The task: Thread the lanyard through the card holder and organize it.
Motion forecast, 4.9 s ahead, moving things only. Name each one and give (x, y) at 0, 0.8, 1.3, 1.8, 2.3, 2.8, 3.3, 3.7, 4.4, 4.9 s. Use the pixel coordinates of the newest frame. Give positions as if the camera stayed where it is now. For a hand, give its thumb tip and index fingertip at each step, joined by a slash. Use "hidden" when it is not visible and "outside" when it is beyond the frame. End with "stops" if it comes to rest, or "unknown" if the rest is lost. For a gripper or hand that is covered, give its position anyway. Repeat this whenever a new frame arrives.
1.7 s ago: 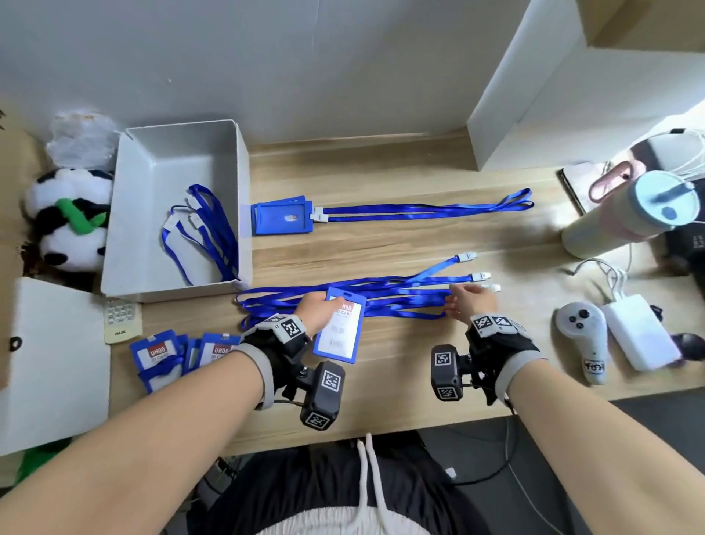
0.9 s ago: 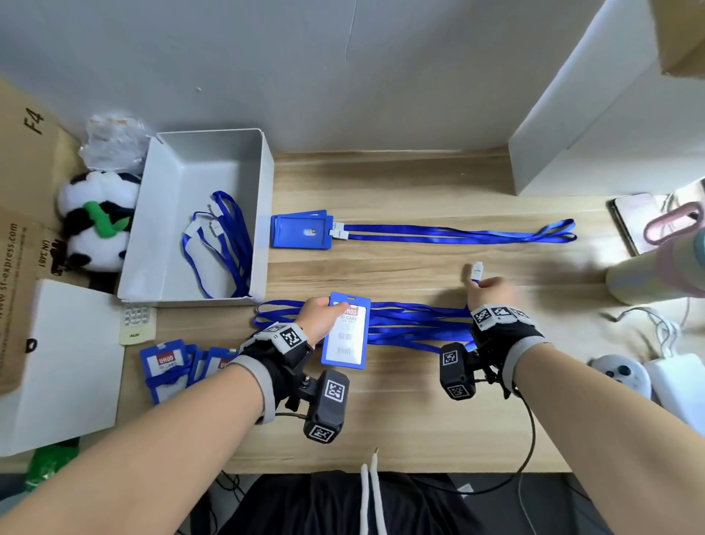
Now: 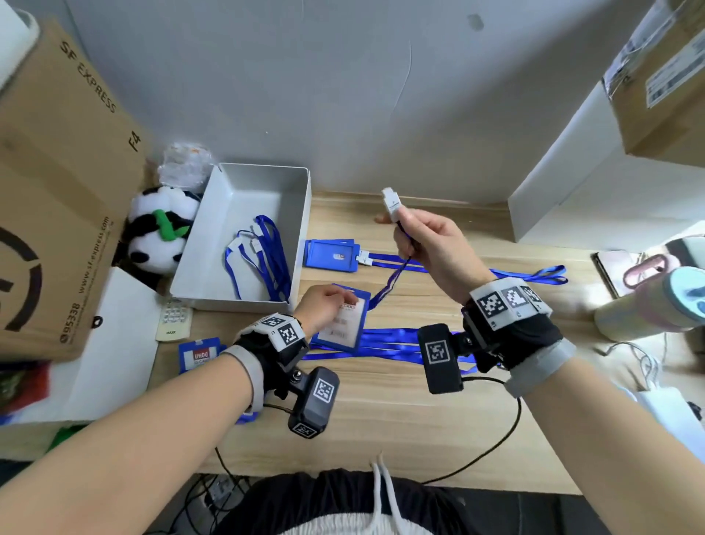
blue card holder: (344, 319) (357, 317) (352, 314) (364, 315) (357, 325) (350, 332) (351, 329) (346, 328) (341, 335) (338, 338)
blue lanyard with white clip: (382, 293) (411, 321) (399, 326) (405, 331) (418, 330) (428, 333) (425, 335) (421, 335) (412, 343) (411, 346)
left hand: (338, 295)/(357, 302) (371, 288)/(374, 294) (369, 284)/(373, 293) (370, 292)/(376, 297) (356, 302)/(373, 295) (359, 301)/(371, 297) (362, 302)/(374, 302) (359, 300)/(367, 299) (357, 308)/(364, 306) (357, 311)/(360, 308)
right hand: (398, 210)/(377, 223) (379, 274)/(374, 288) (381, 272)/(380, 284) (375, 288)/(376, 293) (386, 282)/(394, 283) (382, 306)/(384, 304) (380, 313)/(382, 314) (384, 305)/(379, 298) (366, 323)/(366, 309) (374, 321)/(377, 326)

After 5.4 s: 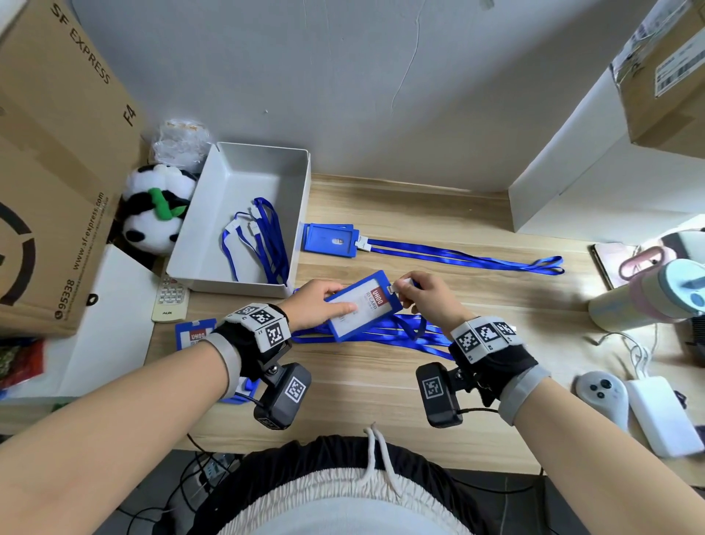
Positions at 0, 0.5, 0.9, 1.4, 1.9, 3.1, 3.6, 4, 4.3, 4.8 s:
blue card holder: (361, 304) (367, 284) (364, 275) (338, 229) (331, 224) (326, 240) stops
blue lanyard with white clip: (421, 324) (426, 322) (427, 326) (460, 285) (479, 252) (457, 267) (461, 258) stops
left hand: (356, 305)/(357, 296) (354, 283)/(354, 275) (339, 270)/(344, 267) (309, 207)/(316, 218) (303, 217)/(314, 222) (321, 250)/(320, 257) (351, 267)/(352, 270) (292, 297)/(295, 302) (224, 318)/(233, 319) (242, 324)/(253, 330)
right hand: (398, 280)/(395, 291) (412, 276)/(409, 286) (407, 278)/(404, 288) (473, 286)/(474, 289) (544, 256)/(547, 246) (514, 265)/(528, 257) (465, 276)/(458, 270) (359, 319)/(351, 324) (301, 344)/(296, 346) (268, 346)/(276, 347)

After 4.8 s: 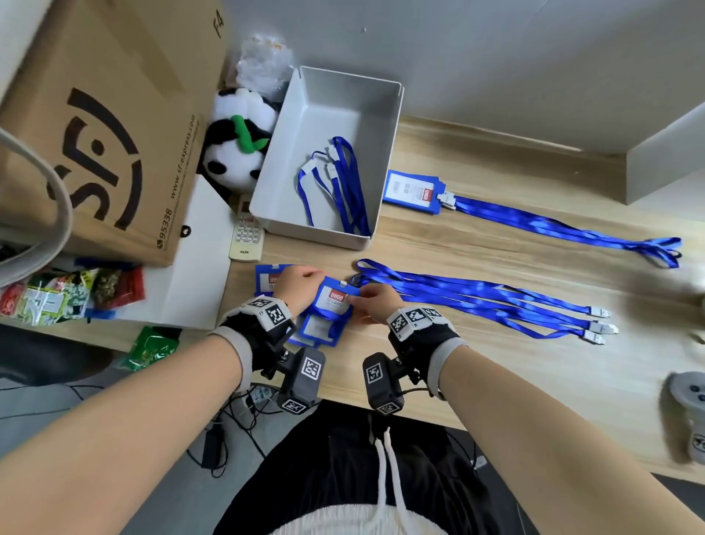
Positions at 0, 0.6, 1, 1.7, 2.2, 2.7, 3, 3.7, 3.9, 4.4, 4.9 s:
blue card holder: (327, 311) (419, 260) (452, 269) (457, 267) (504, 244) (484, 269) (482, 282) (465, 263) (466, 269) (464, 293) (465, 297)
blue lanyard with white clip: (325, 315) (417, 266) (450, 272) (527, 274) (487, 250) (465, 285) (472, 278) (504, 295) (517, 299) stops
left hand: (322, 273)/(332, 280) (416, 250)/(418, 246) (447, 251)/(446, 252) (439, 262)/(443, 244) (471, 240)/(491, 227) (457, 257)/(480, 244) (463, 267)/(487, 254) (443, 252)/(455, 238) (446, 258)/(452, 245) (495, 259)/(481, 263) (494, 266)/(489, 270)
right hand: (345, 298)/(355, 301) (445, 258)/(451, 245) (472, 274)/(469, 276) (556, 232)/(568, 239) (501, 215)/(466, 227) (501, 231)/(469, 253) (490, 226)/(472, 265) (493, 234)/(475, 258) (501, 239)/(505, 256) (491, 234)/(496, 249) (488, 241)/(493, 256)

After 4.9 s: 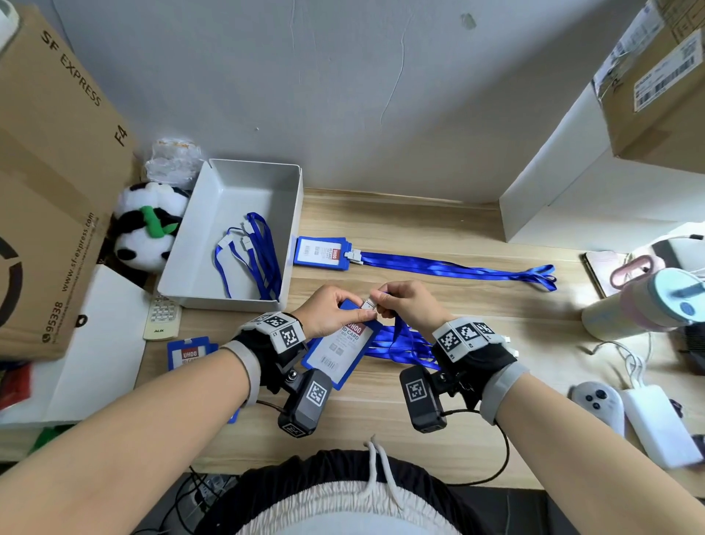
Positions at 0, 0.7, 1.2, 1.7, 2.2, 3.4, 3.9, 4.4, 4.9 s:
blue card holder: (340, 346) (341, 334) (342, 333) (337, 345) (326, 340) (261, 364) (269, 373) (338, 363) (356, 362)
blue lanyard with white clip: (402, 341) (398, 336) (395, 341) (400, 346) (396, 347) (242, 209) (256, 242) stops
left hand: (376, 313)/(372, 317) (369, 315)/(364, 307) (357, 319)/(359, 315) (363, 317)/(366, 321) (348, 305)/(351, 318) (267, 335)/(273, 336) (277, 353)/(286, 344) (348, 351)/(345, 334) (372, 347)/(368, 344)
right hand: (371, 291)/(373, 305) (373, 285)/(372, 293) (368, 296)/(372, 300) (368, 302)/(366, 305) (364, 320)/(362, 322) (228, 167)/(232, 168) (316, 280)/(309, 283) (447, 362)/(440, 363) (499, 353)/(497, 363)

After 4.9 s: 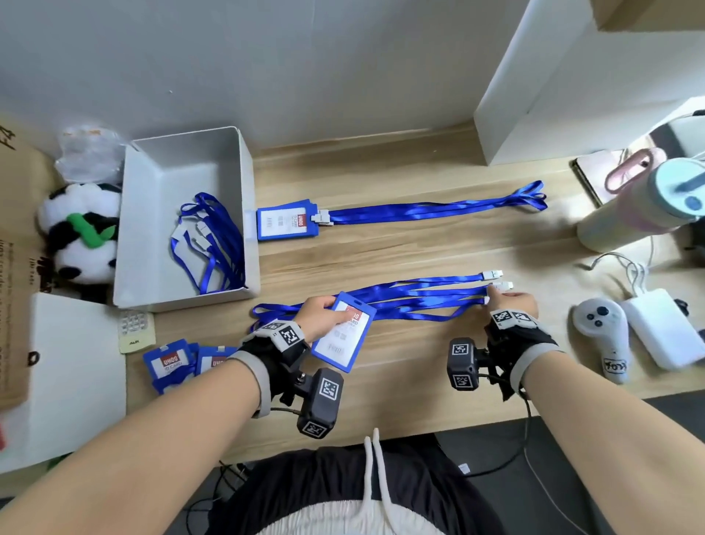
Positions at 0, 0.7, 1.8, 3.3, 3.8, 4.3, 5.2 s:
blue card holder: (343, 332) (342, 306) (306, 321) (321, 316) (324, 310) (324, 311) (319, 300)
blue lanyard with white clip: (397, 301) (406, 285) (351, 303) (355, 302) (358, 300) (358, 301) (369, 299)
left hand: (355, 314)/(352, 310) (349, 285)/(341, 261) (313, 283)/(313, 301) (315, 283)/(319, 300) (322, 274)/(324, 288) (321, 276)/(322, 289) (323, 290)/(335, 267)
right hand: (492, 289)/(492, 299) (420, 238)/(416, 243) (317, 280)/(329, 287) (318, 281)/(329, 290) (324, 274)/(331, 283) (323, 276)/(330, 285) (337, 261)/(338, 265)

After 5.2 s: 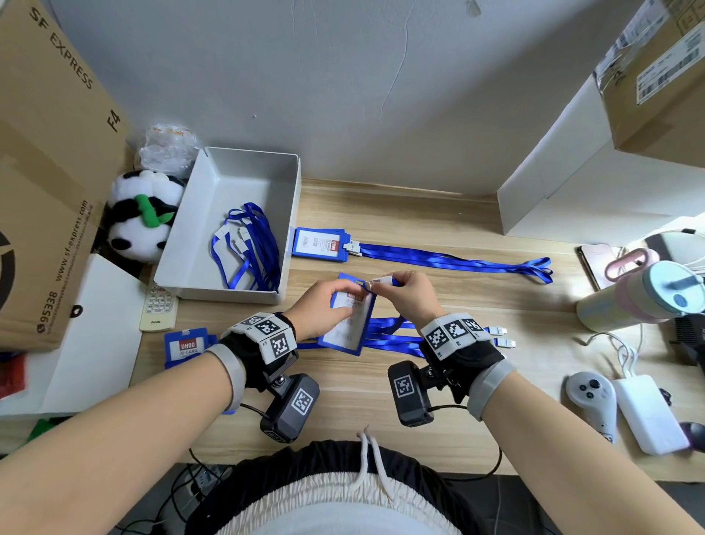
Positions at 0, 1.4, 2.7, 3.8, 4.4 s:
blue card holder: (347, 315) (347, 326) (340, 328) (361, 305) (364, 276)
blue lanyard with white clip: (390, 325) (404, 338) (403, 336) (404, 324) (413, 325)
left hand: (352, 307)/(367, 289) (367, 302)/(372, 300) (363, 305)/(364, 304) (366, 307)/(366, 296) (349, 282)/(349, 275)
right hand: (371, 284)/(370, 288) (377, 309)/(378, 315) (370, 306)/(370, 308) (398, 276)/(398, 288) (402, 274)/(408, 287)

